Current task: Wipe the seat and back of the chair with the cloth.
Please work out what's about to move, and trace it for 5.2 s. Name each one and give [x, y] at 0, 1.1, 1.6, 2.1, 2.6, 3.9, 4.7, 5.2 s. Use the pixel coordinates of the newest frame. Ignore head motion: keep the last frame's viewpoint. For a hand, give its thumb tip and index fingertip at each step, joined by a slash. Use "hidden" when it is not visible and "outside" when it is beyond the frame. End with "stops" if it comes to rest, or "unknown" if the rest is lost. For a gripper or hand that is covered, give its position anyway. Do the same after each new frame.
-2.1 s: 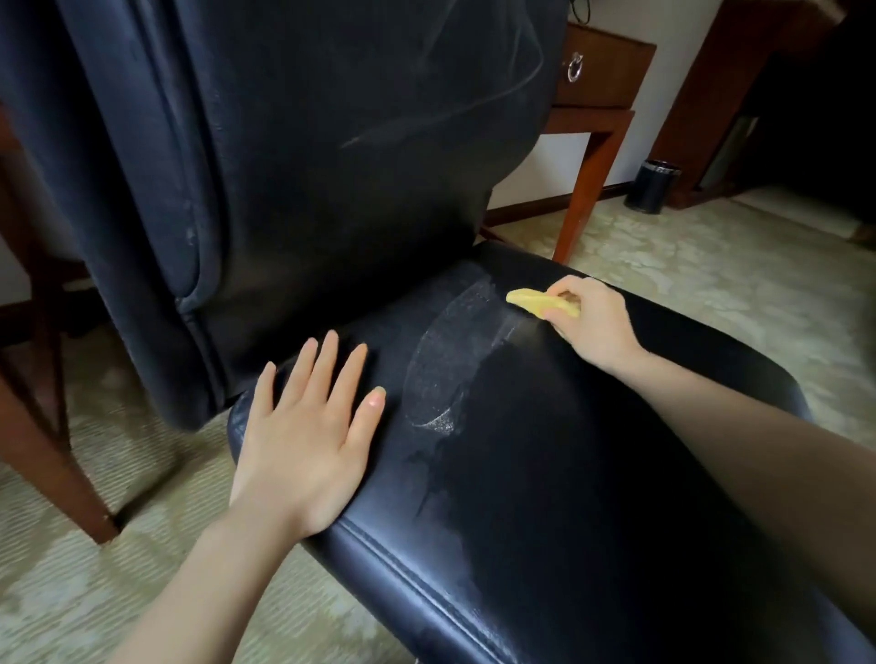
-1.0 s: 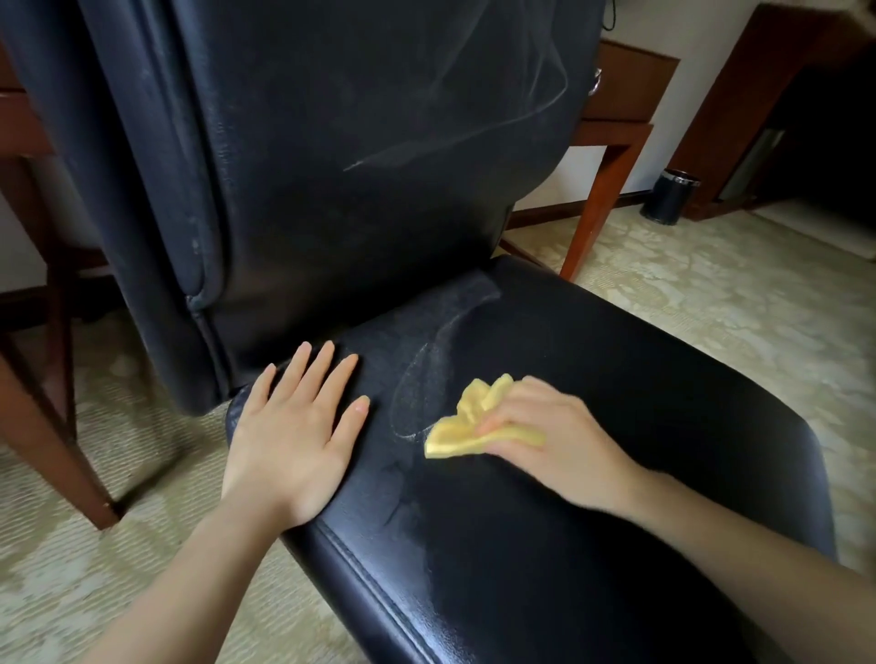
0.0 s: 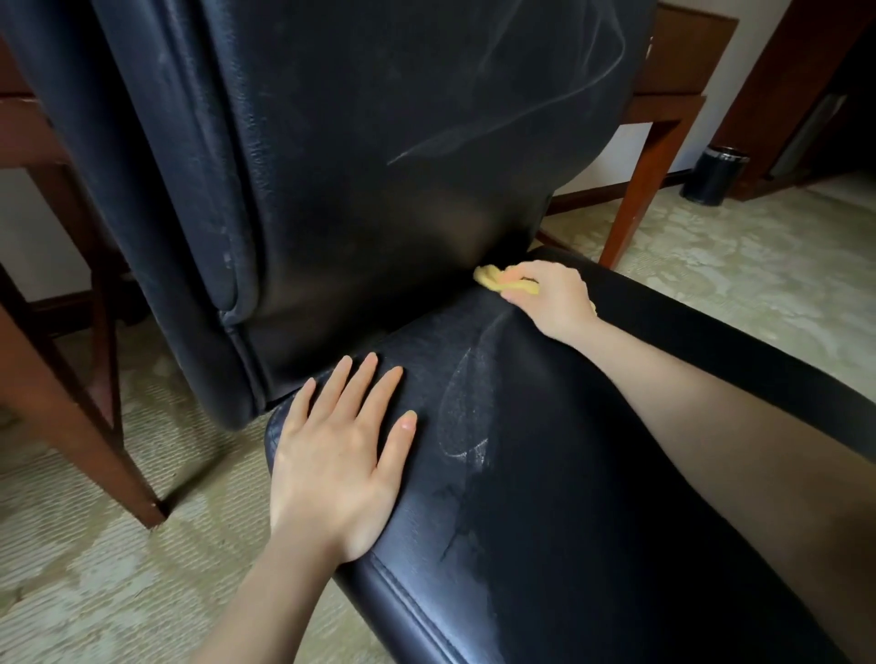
yellow cloth: [509, 282] [509, 291] [469, 300] [499, 439] [474, 368] outside [411, 359] [379, 353]
left hand: [407, 412]/[400, 350] [407, 418]/[397, 354] [404, 409]/[391, 352] [408, 413]/[393, 359] [405, 421]/[391, 357] [374, 424]/[369, 359] [352, 517]/[265, 427] [383, 631]/[259, 465]
right hand: [506, 285]/[503, 272] [517, 291]/[510, 289] [470, 316]/[452, 307] [505, 494]/[474, 466] [473, 382]/[460, 364] outside [410, 368]/[398, 361] [369, 349]/[364, 342]

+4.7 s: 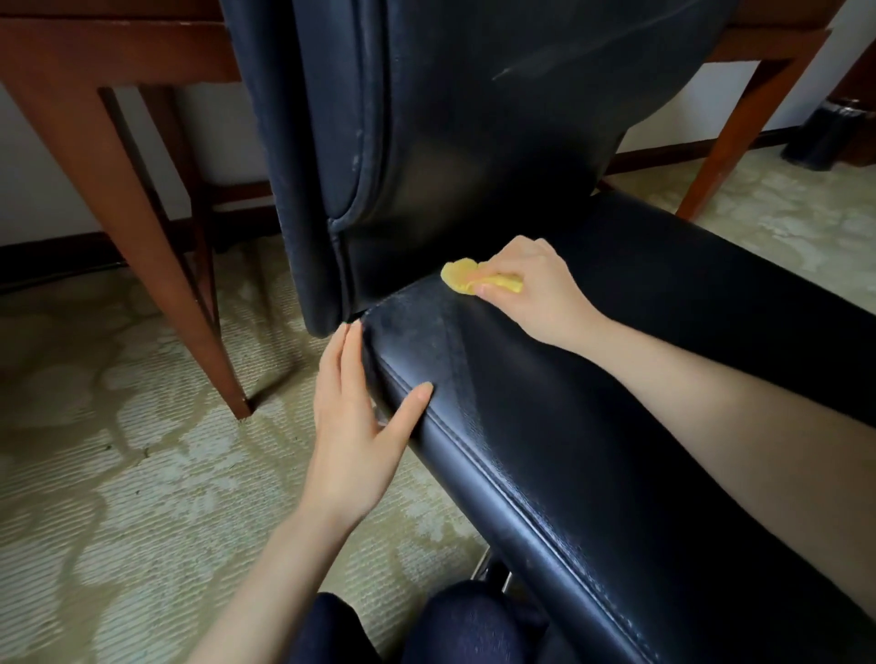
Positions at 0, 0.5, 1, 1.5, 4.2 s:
yellow cloth: [479, 278] [451, 272] [424, 369] [541, 531] [509, 475]
left hand: [429, 386]/[359, 314] [449, 471]/[355, 342] [445, 473]/[362, 342] [437, 476]/[358, 340] [450, 462]/[438, 384]
right hand: [478, 286]/[467, 279] [443, 266]/[437, 261] [421, 399]/[401, 385] [555, 561]/[528, 549] [564, 544]/[533, 529]

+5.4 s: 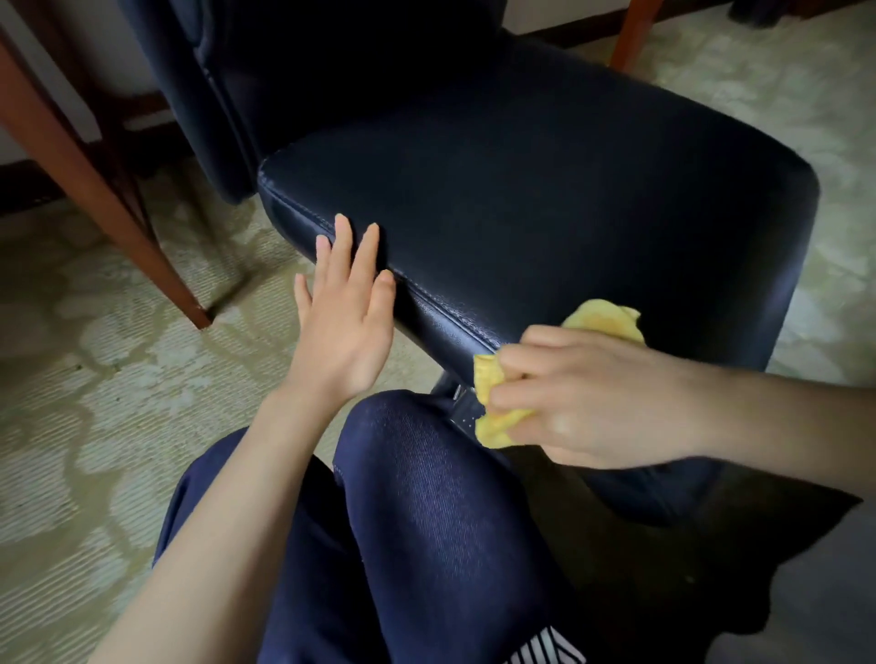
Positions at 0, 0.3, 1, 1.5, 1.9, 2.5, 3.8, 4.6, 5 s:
yellow cloth: [513, 383] [426, 316] [660, 341] [642, 497] [535, 456] [516, 255] [512, 370] [772, 297] [786, 237]
black leather swivel chair: [418, 109] [418, 109] [418, 109] [418, 109] [424, 103] [439, 95] [475, 83] [499, 78] [507, 79]
left hand: [378, 266]/[372, 218] [358, 285]/[375, 218] [518, 378]/[482, 301] [481, 394]/[482, 300] [443, 381]/[452, 288] [455, 356]/[406, 268] [443, 409]/[366, 246] [511, 413]/[445, 342] [479, 394]/[432, 325]
right hand: [538, 423]/[543, 437] [434, 331]/[424, 343] [649, 370]/[640, 336] [643, 525]/[619, 523] [542, 495]/[545, 499] [521, 258]/[505, 248] [492, 396]/[473, 378] [783, 320]/[770, 296] [800, 242]/[783, 231]

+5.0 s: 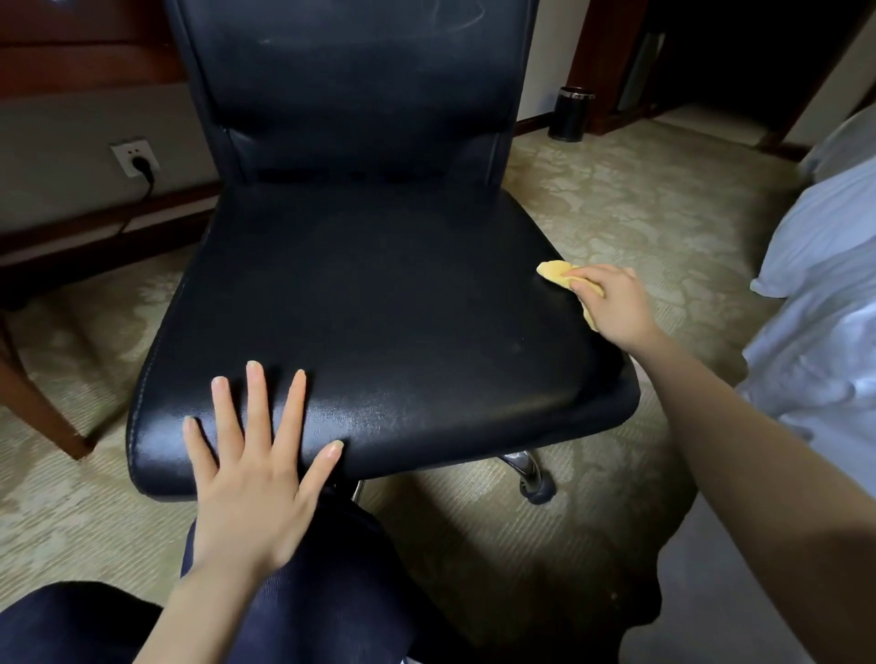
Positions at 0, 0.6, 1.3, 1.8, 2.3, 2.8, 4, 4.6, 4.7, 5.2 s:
yellow cloth: [567, 279] [524, 256] [366, 336] [415, 375] [386, 254] [296, 202] outside outside outside outside
black leather swivel chair: [363, 192] [426, 191] [454, 205] [463, 209] [447, 204] [363, 175] outside outside outside outside
left hand: [340, 435]/[301, 388] [211, 371]/[180, 330] [277, 330]/[268, 282] [252, 329]/[236, 286] [229, 291]/[205, 265] [214, 240]/[204, 210] outside outside outside outside
right hand: [574, 281]/[565, 275] [532, 260]/[519, 258] [371, 351]/[352, 348] [428, 393]/[410, 389] [392, 261]/[378, 261] [296, 203]/[288, 201] outside outside outside outside

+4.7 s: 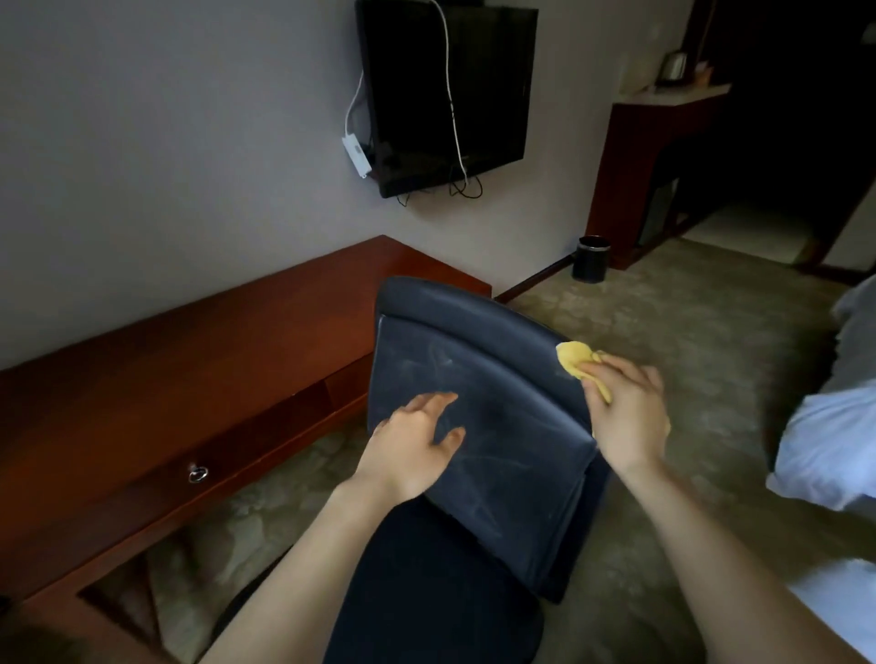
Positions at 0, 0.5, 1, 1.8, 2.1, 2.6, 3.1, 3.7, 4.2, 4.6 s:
yellow cloth: [583, 366] [583, 359] [531, 319] [360, 286] [272, 302] [119, 376] [27, 471] outside [41, 476] [105, 374]
black leather swivel chair: [463, 518] [455, 492] [433, 451] [317, 440] [229, 449] [174, 472] [170, 509] [219, 557] [186, 570] [173, 569]
left hand: [463, 424]/[456, 384] [433, 422]/[427, 388] [403, 373]/[399, 332] [182, 391]/[145, 336] [139, 424]/[77, 369] [103, 467]/[40, 400] [52, 524]/outside outside outside [28, 658]/outside
right hand: [591, 384]/[583, 365] [587, 375]/[577, 366] [533, 334]/[523, 327] [352, 296]/[350, 287] [265, 307]/[265, 299] [112, 400]/[99, 391] [34, 519]/[1, 496] outside [78, 504]/[0, 476] [110, 385]/[83, 364]

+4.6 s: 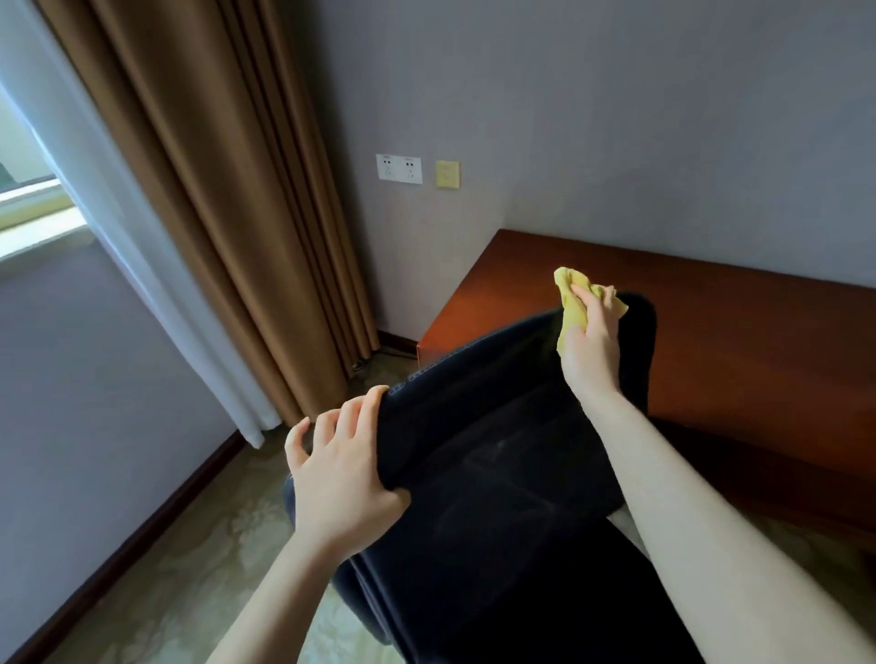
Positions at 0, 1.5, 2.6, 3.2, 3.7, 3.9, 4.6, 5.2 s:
yellow cloth: [582, 301] [604, 321] [471, 346] [554, 328] [598, 320] [709, 320] [602, 316] outside
black leather swivel chair: [506, 534] [529, 535] [490, 491] [560, 445] [616, 445] [639, 450] [616, 471] [607, 461]
left hand: [407, 481]/[384, 380] [410, 463]/[397, 359] [449, 410]/[445, 322] [534, 361]/[550, 291] [573, 348]/[592, 298] [571, 348]/[594, 292] [585, 353]/[578, 293] [590, 332]/[573, 293]
right hand: [578, 314]/[575, 281] [605, 329]/[595, 294] [463, 387]/[455, 343] [541, 385]/[532, 322] [603, 342]/[591, 312] [713, 338]/[708, 299] [602, 348]/[589, 310] [866, 398]/outside

